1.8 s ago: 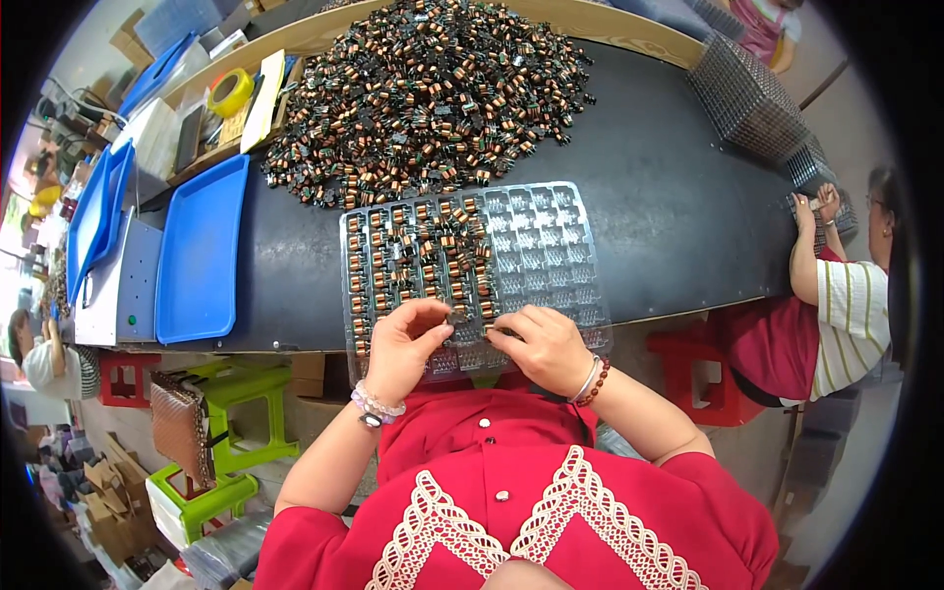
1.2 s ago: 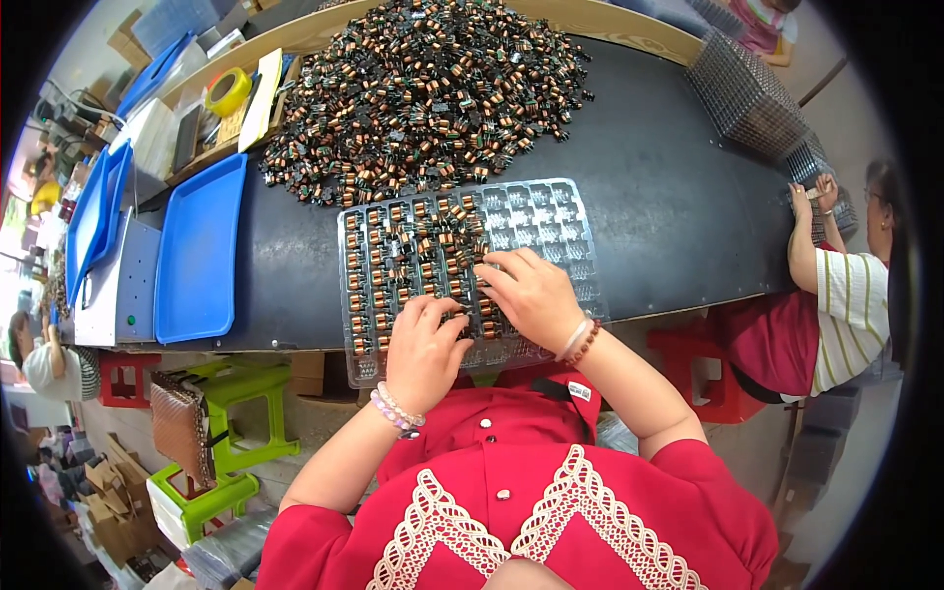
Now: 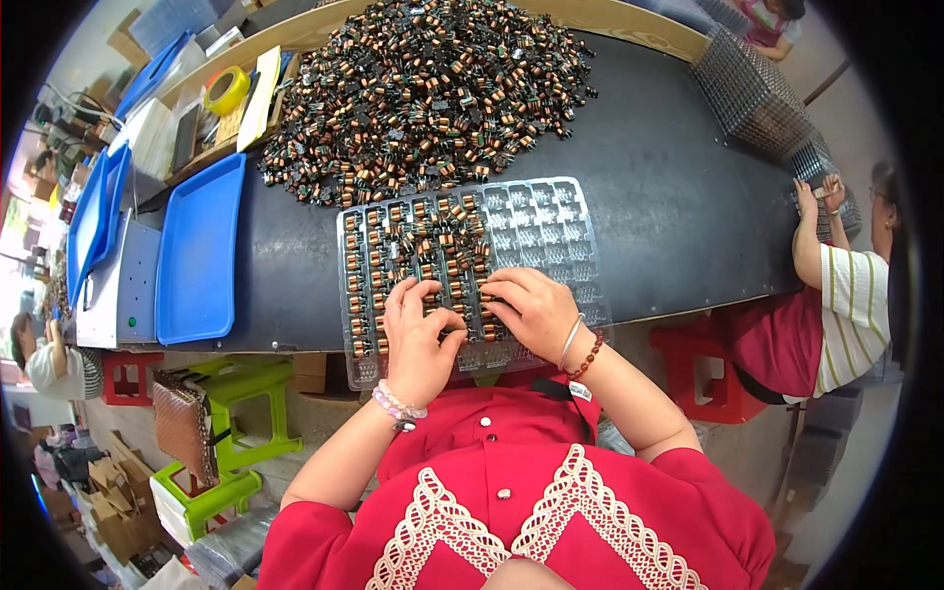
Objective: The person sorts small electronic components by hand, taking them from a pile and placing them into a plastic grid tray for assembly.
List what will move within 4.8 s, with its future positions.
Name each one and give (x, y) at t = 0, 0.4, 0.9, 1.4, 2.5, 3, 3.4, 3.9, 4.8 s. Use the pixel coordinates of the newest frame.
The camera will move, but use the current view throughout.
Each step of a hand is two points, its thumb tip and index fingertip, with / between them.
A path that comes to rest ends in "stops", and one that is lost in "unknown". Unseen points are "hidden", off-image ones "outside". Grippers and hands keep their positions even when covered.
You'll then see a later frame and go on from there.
small copper coil component: (484, 298) (484, 307) (495, 353) (497, 357) (497, 357) (497, 357) hidden hidden hidden
small copper coil component: hidden (394, 244) (395, 276) (373, 295) (368, 369) stops
small copper coil component: hidden hidden hidden hidden hidden hidden (401, 265) (378, 284) (448, 360)
left hand: (459, 335)/(454, 328) (399, 262)/(387, 227) (400, 284)/(390, 259) (375, 305)/(372, 281) (366, 377)/(371, 370) (364, 375)/(364, 370) (400, 273)/(393, 255) (374, 289)/(379, 266) (445, 370)/(441, 363)
right hand: (492, 307)/(488, 289) (495, 323)/(490, 307) (505, 368)/(501, 355) (481, 270)/(469, 249) (473, 300)/(463, 289) (474, 299)/(464, 288) (463, 304)/(469, 293) (470, 306)/(459, 287) (472, 371)/(473, 354)

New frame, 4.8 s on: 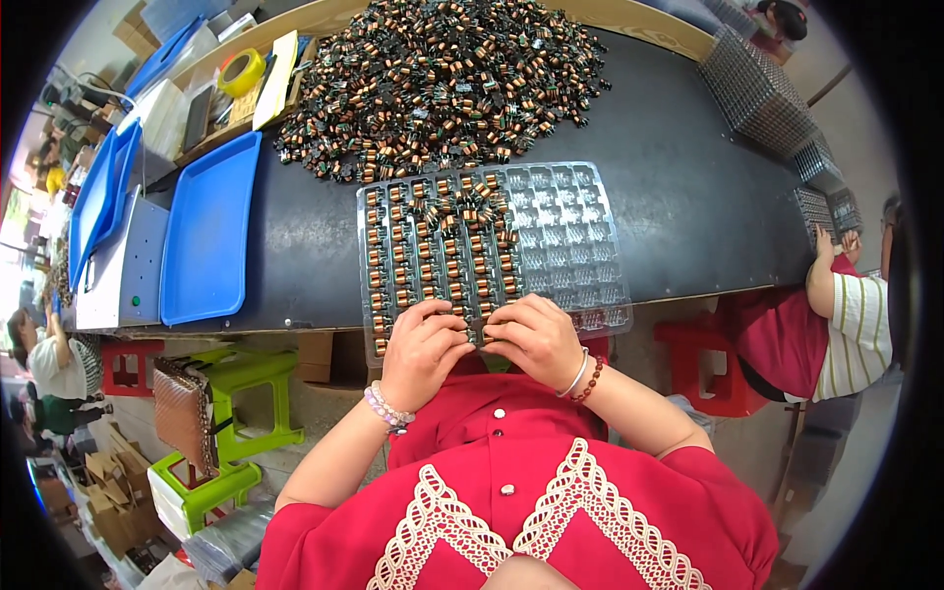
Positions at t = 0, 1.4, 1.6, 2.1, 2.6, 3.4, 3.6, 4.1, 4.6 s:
small copper coil component: (469, 336) (410, 336) (413, 341) (416, 341) (415, 339) (412, 345) (412, 345) hidden hidden
small copper coil component: hidden hidden hidden hidden hidden (405, 262) (402, 285) (440, 339) (440, 341)
left hand: (465, 348)/(461, 340) (403, 340)/(404, 333) (408, 347)/(405, 336) (413, 340)/(405, 337) (412, 333)/(405, 328) (413, 274)/(409, 246) (407, 301)/(407, 279) (435, 348)/(437, 328) (432, 347)/(432, 337)
right hand: (492, 348)/(494, 330) (488, 303)/(481, 289) (491, 302)/(484, 291) (486, 277)/(477, 262) (488, 276)/(477, 262) (493, 265)/(486, 246) (494, 258)/(486, 247) (501, 267)/(495, 246) (497, 268)/(492, 249)

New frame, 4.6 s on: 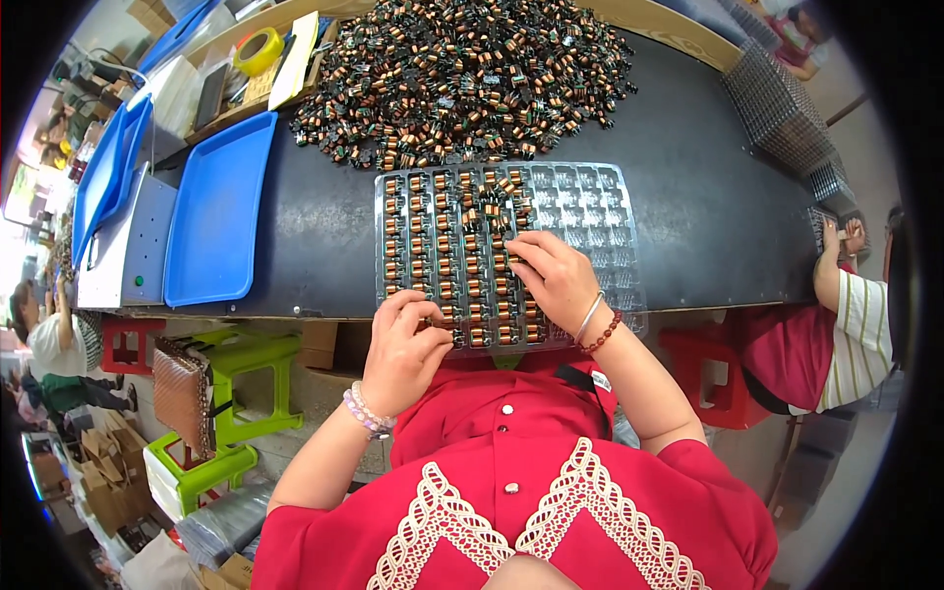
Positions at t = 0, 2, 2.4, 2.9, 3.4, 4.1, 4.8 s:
small copper coil component: hidden (481, 182) (540, 179) stops
small copper coil component: hidden hidden (539, 143) (597, 171) (604, 165) (581, 186) (584, 186)
left hand: (444, 343)/(446, 333) (472, 192)/(468, 176) (536, 191)/(531, 176) (539, 193)/(537, 189) (483, 202)/(483, 188) (501, 203)/(500, 191) (511, 212)/(509, 204)
right hand: (516, 266)/(511, 247) (581, 190)/(583, 163) (550, 161)/(543, 143) (598, 164)/(601, 162) (607, 175)/(607, 166) (591, 198)/(587, 188) (588, 192)/(587, 183)

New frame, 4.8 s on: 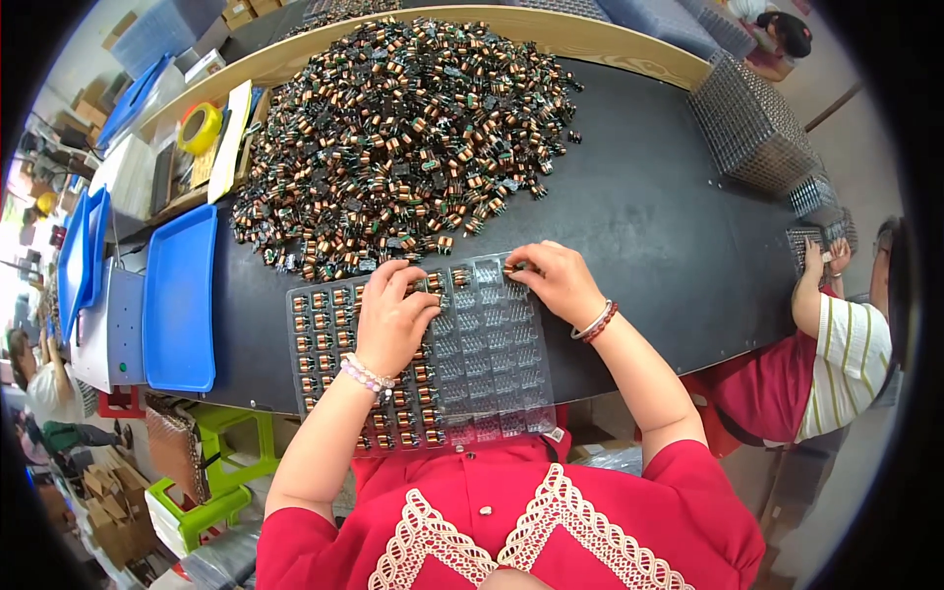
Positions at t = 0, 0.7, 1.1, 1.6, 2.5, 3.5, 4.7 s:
small copper coil component: hidden hidden hidden (395, 293) (393, 292) (489, 265) (486, 266)
left hand: (433, 307)/(430, 300) (409, 309)/(407, 294) (407, 311)/(408, 289) (393, 299)/(391, 283) (380, 278)/(390, 282) (483, 274)/(486, 261) (482, 281)/(480, 269)

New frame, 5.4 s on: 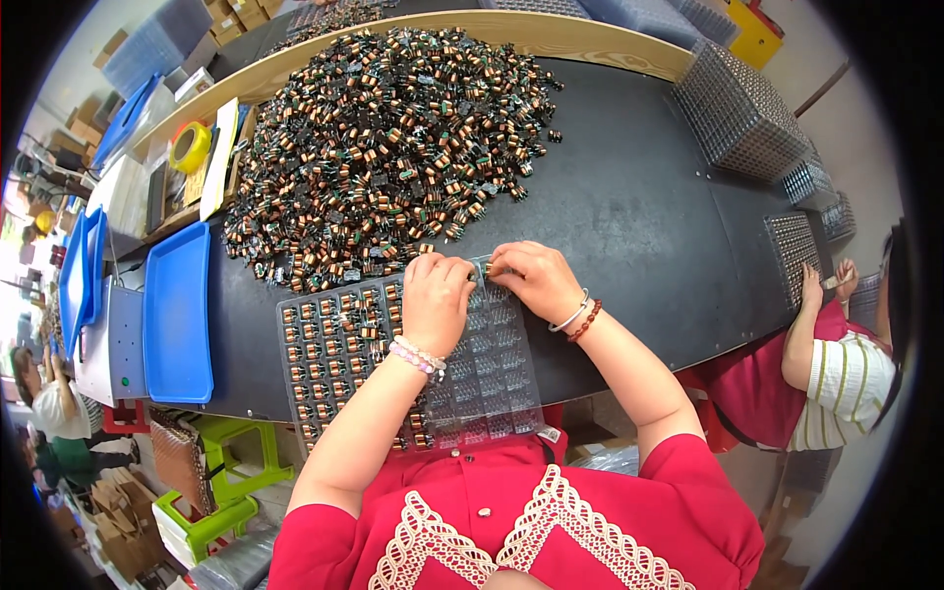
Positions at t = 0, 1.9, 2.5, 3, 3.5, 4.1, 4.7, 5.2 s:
small copper coil component: hidden hidden hidden hidden hidden (390, 245) (410, 276) (444, 267)
small copper coil component: hidden hidden hidden hidden hidden hidden (376, 328) (375, 304)
left hand: (469, 285)/(472, 269) (445, 295)/(446, 284) (442, 287)/(439, 279) (439, 291)/(435, 281) (442, 289)/(440, 285) (367, 306)/(360, 295) (378, 333)/(369, 325) (377, 311)/(374, 296)
right hand: (495, 279)/(498, 270) (474, 290)/(465, 268) (474, 290)/(465, 271) (473, 291)/(465, 272) (474, 290)/(466, 271) (398, 254)/(386, 238) (415, 296)/(414, 285) (445, 276)/(444, 259)

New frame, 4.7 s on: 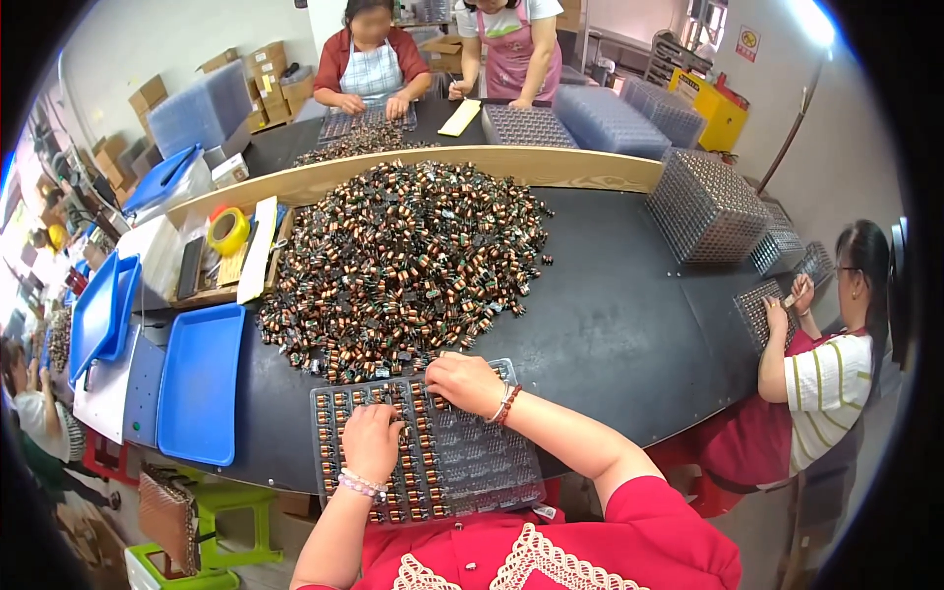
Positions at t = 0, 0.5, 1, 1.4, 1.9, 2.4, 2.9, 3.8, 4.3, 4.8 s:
small copper coil component: (428, 378) (459, 370) (486, 394) stops
small copper coil component: (400, 417) (402, 397) (460, 396) stops
small copper coil component: hidden hidden hidden hidden (404, 431) (425, 422) (503, 389) stops
small copper coil component: hidden hidden hidden hidden hidden (524, 332) (530, 359) stops
left hand: (400, 422)/(393, 415) (402, 403)/(400, 391) (458, 401)/(452, 394) (427, 379)/(425, 376) (406, 442)/(400, 425) (428, 429)/(427, 416) (498, 400)/(499, 393) (478, 387)/(474, 379) (391, 400)/(392, 383) (427, 412)/(424, 401)
right hand: (433, 394)/(432, 384) (460, 376)/(459, 363) (492, 400)/(492, 389) (483, 399)/(482, 388) (507, 354)/(507, 343) (528, 332)/(528, 326) (528, 363)/(527, 355) (530, 362)/(531, 353) (534, 354)/(535, 354) (537, 369)/(534, 358)

